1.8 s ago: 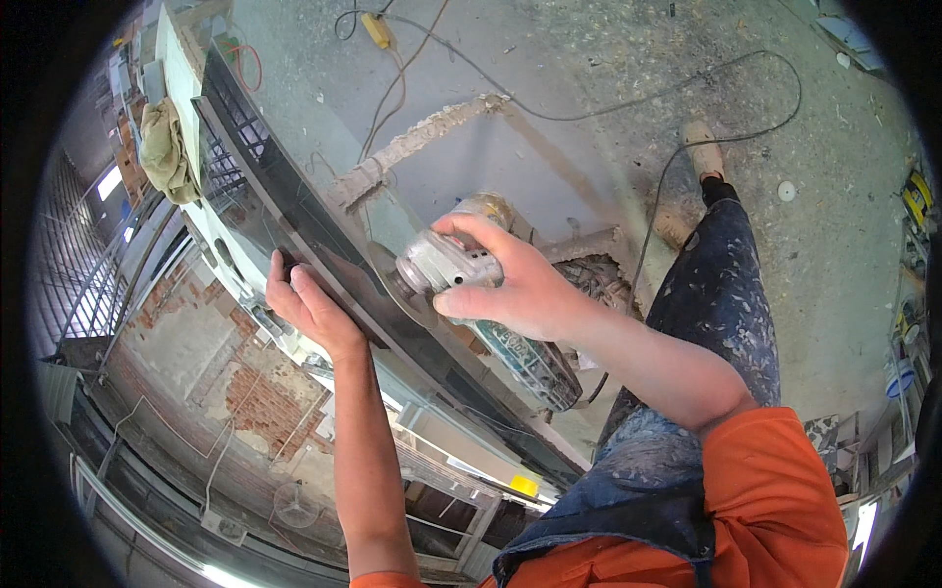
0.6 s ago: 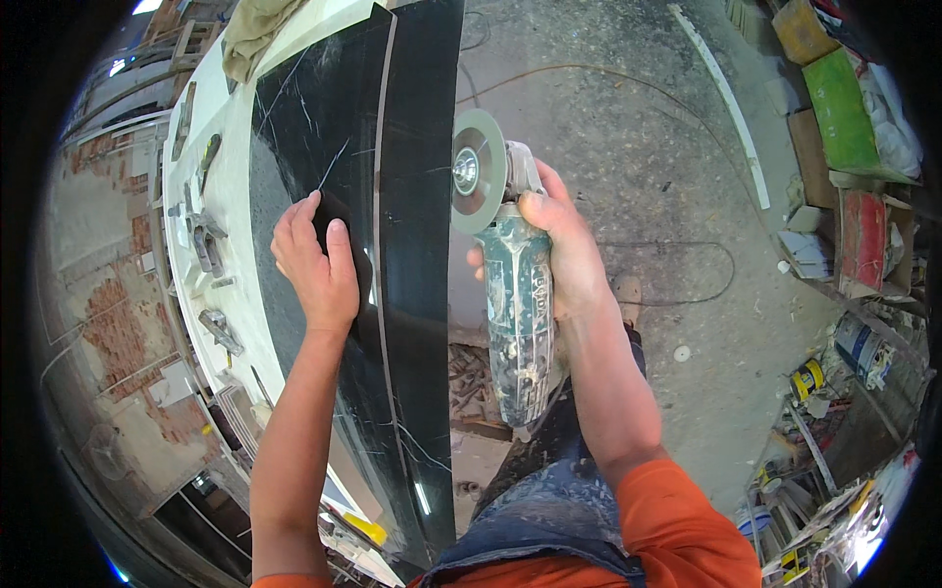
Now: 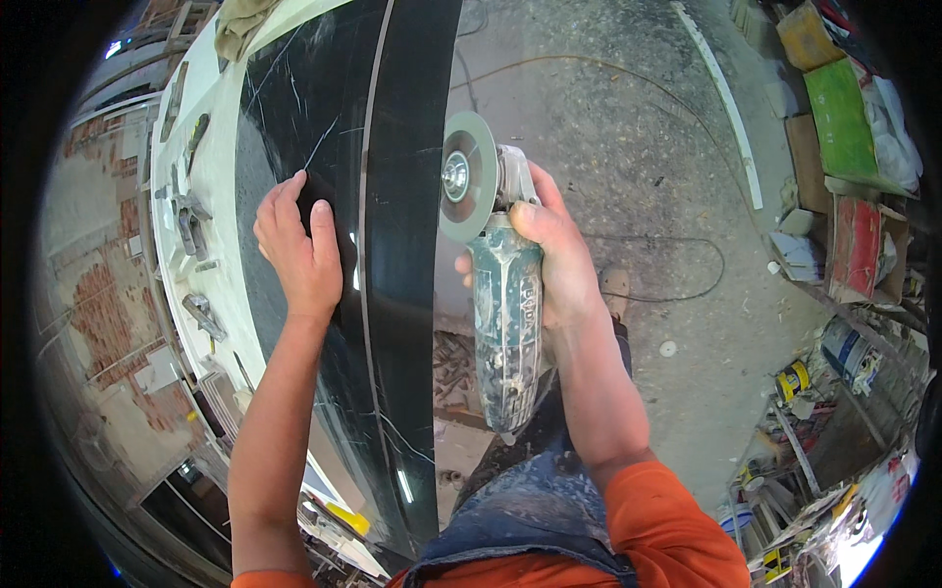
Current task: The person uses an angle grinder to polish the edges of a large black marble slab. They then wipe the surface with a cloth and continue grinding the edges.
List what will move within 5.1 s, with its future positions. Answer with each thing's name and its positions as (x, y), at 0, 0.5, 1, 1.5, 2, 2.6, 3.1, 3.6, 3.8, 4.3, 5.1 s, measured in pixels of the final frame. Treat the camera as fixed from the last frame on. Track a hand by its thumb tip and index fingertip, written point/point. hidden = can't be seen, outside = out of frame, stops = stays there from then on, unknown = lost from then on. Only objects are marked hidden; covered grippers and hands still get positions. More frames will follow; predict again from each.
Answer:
teal angle grinder: (505, 282) (503, 302) (500, 329) (509, 384) (470, 360) (466, 305) (458, 230) (462, 370) (460, 337) (458, 285) (460, 217)
left hand: (321, 205)/(301, 174) (320, 203)/(301, 173) (316, 203)/(299, 170) (313, 202)/(297, 171) (311, 204)/(295, 172) (311, 207)/(295, 176) (309, 209)/(294, 177) (306, 206)/(291, 174) (305, 206)/(292, 174) (301, 215)/(288, 182) (304, 222)/(288, 187)
right hand: (518, 205)/(500, 161) (515, 236)/(497, 180) (507, 277)/(492, 218) (499, 324)/(482, 285) (453, 289)/(444, 266) (456, 222)/(458, 197) (461, 144)/(460, 131) (444, 316)/(449, 269) (444, 278)/(452, 237) (445, 217)/(451, 186) (454, 143)/(458, 121)

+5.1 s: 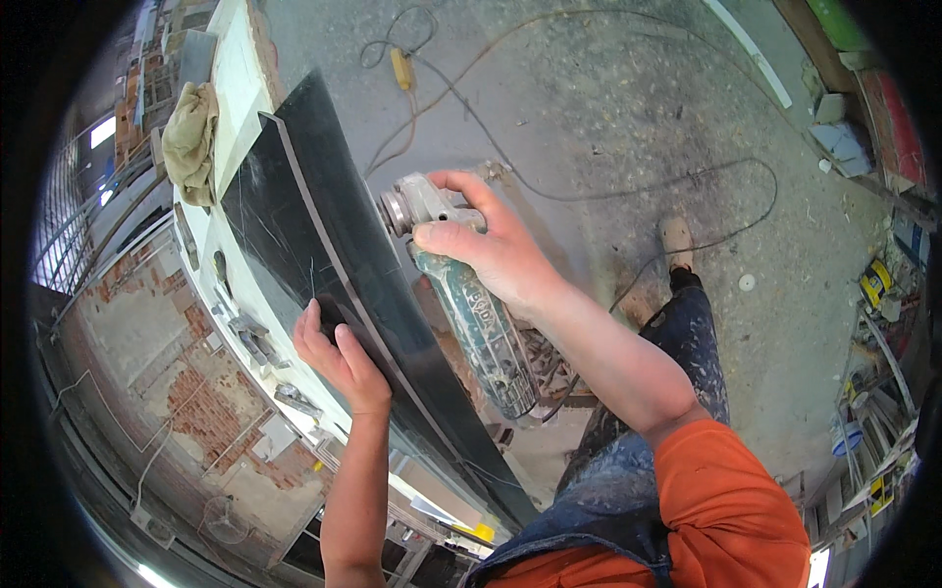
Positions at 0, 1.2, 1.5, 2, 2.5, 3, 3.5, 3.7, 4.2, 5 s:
teal angle grinder: (462, 293) (428, 206) (430, 202) (470, 295) (514, 410) (463, 284) (418, 171) (436, 208) (487, 323) (509, 397)
right hand: (421, 233)/(424, 190) (383, 136)/(396, 100) (385, 132)/(396, 96) (434, 252)/(437, 192) (487, 380)/(484, 319) (428, 235)/(432, 180) (375, 109)/(391, 76) (394, 145)/(406, 99) (454, 284)/(454, 218) (484, 372)/(483, 304)

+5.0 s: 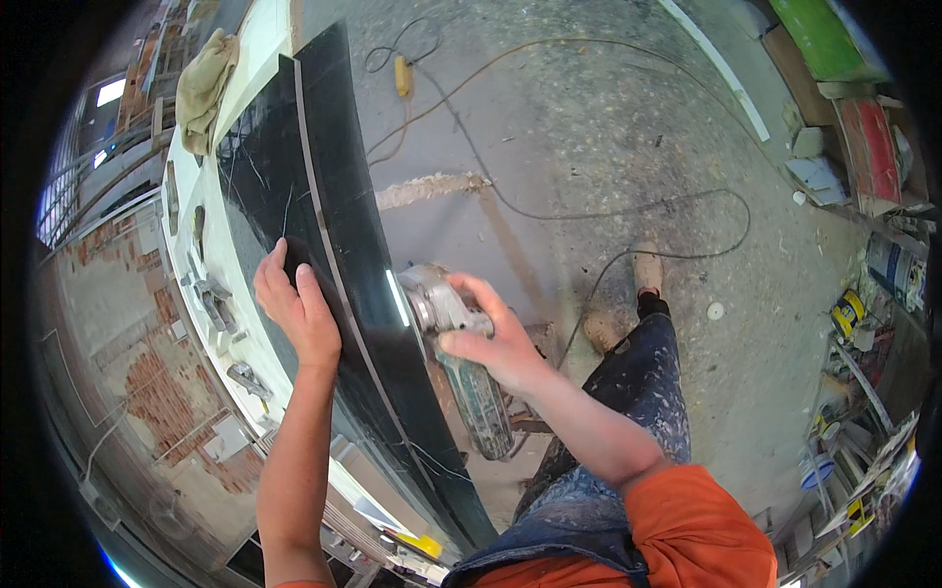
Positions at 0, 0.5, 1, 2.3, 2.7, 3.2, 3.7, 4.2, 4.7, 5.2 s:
teal angle grinder: (465, 375) (433, 248) (408, 156) (468, 385) (393, 157) (457, 367) (426, 257) (427, 266) (470, 390) (401, 168)
left hand: (301, 270)/(282, 242) (305, 281)/(284, 251) (308, 286)/(285, 258) (295, 278)/(276, 250) (290, 291)/(271, 261) (288, 299)/(268, 268) (295, 290)/(273, 260) (295, 292)/(274, 262) (296, 298)/(274, 267) (300, 289)/(278, 259)
right hand: (441, 342)/(447, 277) (402, 196)/(418, 153) (382, 90)/(397, 68) (435, 353)/(435, 289) (362, 96)/(379, 72) (425, 351)/(424, 293) (387, 211)/(401, 163) (388, 213)/(405, 176) (429, 351)/(432, 300) (370, 101)/(388, 83)

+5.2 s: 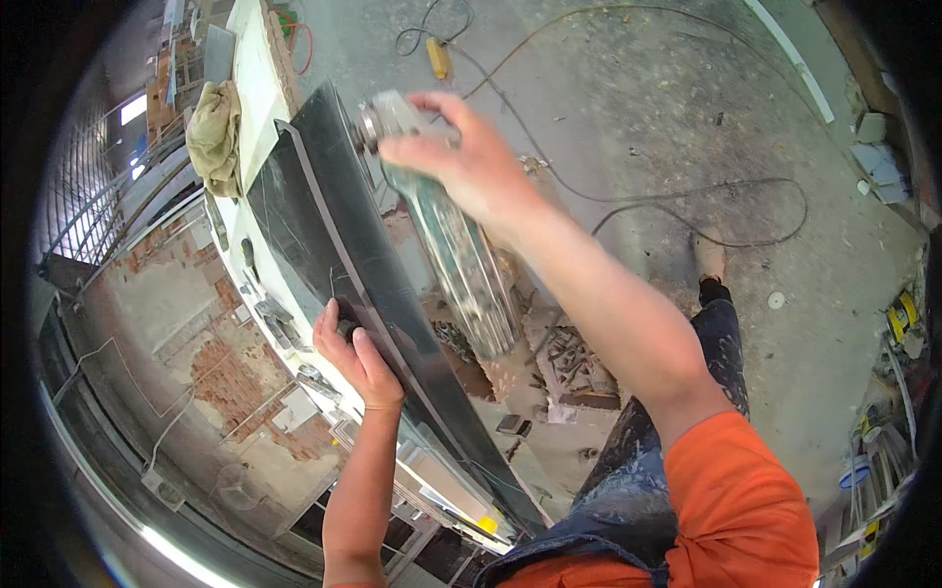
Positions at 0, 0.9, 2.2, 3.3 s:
teal angle grinder: (440, 223) (510, 212) (500, 319) (781, 373)
left hand: (359, 332)/(333, 302) (371, 319)/(343, 293) (363, 321)/(338, 294) (391, 276)/(362, 261)
right hand: (389, 164)/(410, 118) (445, 109)/(439, 146) (446, 241)/(457, 209) (804, 322)/(778, 307)

